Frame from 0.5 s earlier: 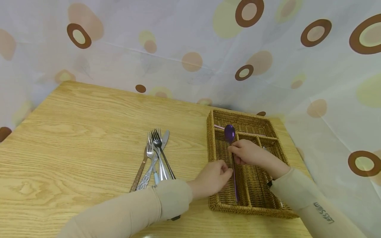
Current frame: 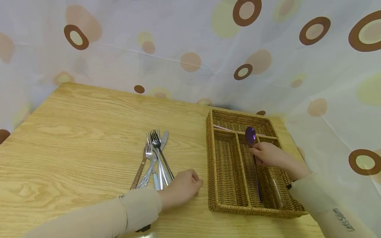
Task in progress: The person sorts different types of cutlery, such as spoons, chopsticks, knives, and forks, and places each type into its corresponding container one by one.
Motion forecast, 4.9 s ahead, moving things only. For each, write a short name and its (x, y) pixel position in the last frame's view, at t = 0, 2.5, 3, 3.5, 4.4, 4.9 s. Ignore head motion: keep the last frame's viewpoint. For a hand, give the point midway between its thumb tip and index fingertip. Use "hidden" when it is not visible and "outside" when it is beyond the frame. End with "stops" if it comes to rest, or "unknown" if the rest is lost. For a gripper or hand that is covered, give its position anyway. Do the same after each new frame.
black fork: (164, 157) (177, 153) hidden hidden (192, 159) (199, 161)
left hand: (204, 179) (183, 155) unknown

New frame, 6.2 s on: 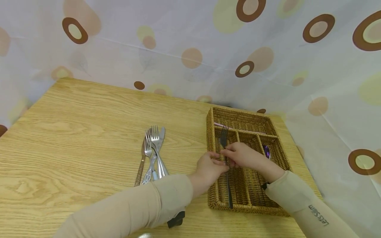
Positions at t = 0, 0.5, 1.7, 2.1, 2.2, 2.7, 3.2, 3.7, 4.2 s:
black fork: (227, 167) (244, 164) (249, 175) stops
long silver fork: (160, 159) (160, 159) (160, 159) (164, 163) (164, 163) (166, 151) (170, 146) (192, 153) (212, 160)
left hand: (227, 159) (191, 160) (170, 160) (170, 160) (170, 160) (173, 151) (177, 148) (196, 157) (215, 164)
right hand: (228, 155) (244, 153) (248, 165) (249, 163) (248, 163) (247, 155) (249, 155) (244, 149) (236, 147)

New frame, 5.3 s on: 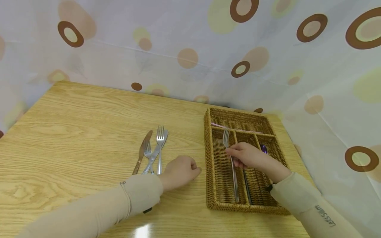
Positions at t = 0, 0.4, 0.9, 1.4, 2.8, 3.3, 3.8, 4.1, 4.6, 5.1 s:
long silver fork: (232, 165) (244, 167) (250, 168) (247, 174) (250, 176) stops
wide-handled silver fork: (160, 156) (160, 156) (161, 156) (164, 157) (189, 157) (196, 158) (204, 159) (209, 162) (221, 163) (224, 165)
left hand: (200, 170) (168, 161) (166, 164) (170, 164) (193, 161) (203, 162) (210, 164) (215, 165) (226, 168) (226, 171)
right hand: (231, 155) (242, 155) (249, 162) (246, 165) (243, 151) (239, 152) (233, 150) (228, 149) (225, 156) (227, 156)

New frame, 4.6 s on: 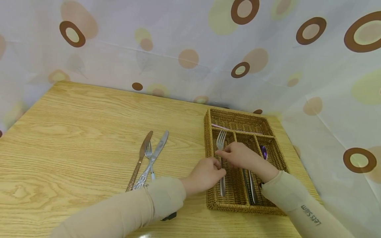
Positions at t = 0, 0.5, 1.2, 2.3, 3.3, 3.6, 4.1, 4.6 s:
wide-handled silver fork: (221, 163) (224, 165) (244, 166) (244, 175) stops
fork with light blue handle: (152, 173) (152, 173) (152, 173) (154, 171) (167, 163) (176, 161) (191, 159) (213, 164)
left hand: (226, 168) (226, 171) (173, 177) (162, 185) (172, 177) (180, 176) (193, 176) (213, 182)
right hand: (225, 156) (227, 156) (245, 158) (246, 167) (247, 157) (247, 156) (243, 155) (229, 150)

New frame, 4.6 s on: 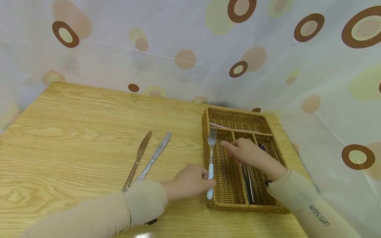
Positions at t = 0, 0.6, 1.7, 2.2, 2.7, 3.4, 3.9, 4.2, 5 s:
fork with light blue handle: (211, 164) (221, 165) hidden hidden (247, 178) stops
silver knife with ornate handle: (151, 163) (151, 163) (151, 163) (151, 163) (153, 162) (159, 162) (164, 160) (169, 157) (177, 156)
left hand: (211, 182) (223, 183) (154, 170) (148, 173) (155, 172) (158, 175) (172, 166) (175, 161) (184, 161)
right hand: (227, 149) (225, 158) unknown

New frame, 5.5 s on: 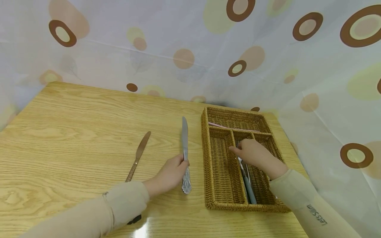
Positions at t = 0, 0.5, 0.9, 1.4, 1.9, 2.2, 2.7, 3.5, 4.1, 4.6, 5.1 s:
silver knife with ornate handle: (186, 157) (206, 158) (213, 160) (219, 162) (226, 163) (228, 163) (227, 166) (217, 171) stops
copper knife: (135, 166) (135, 166) (135, 166) (135, 166) (135, 166) (135, 166) (135, 166) (135, 165) (135, 162) (140, 160) (154, 156)
left hand: (192, 162) (212, 164) (218, 166) (224, 167) (206, 170) (174, 168) (137, 176) (140, 176) (140, 173) (145, 167) (162, 165)
right hand: (238, 152) (231, 151) (223, 154) (223, 157) (230, 158) (232, 158) (230, 161) (219, 166) (222, 158) stops

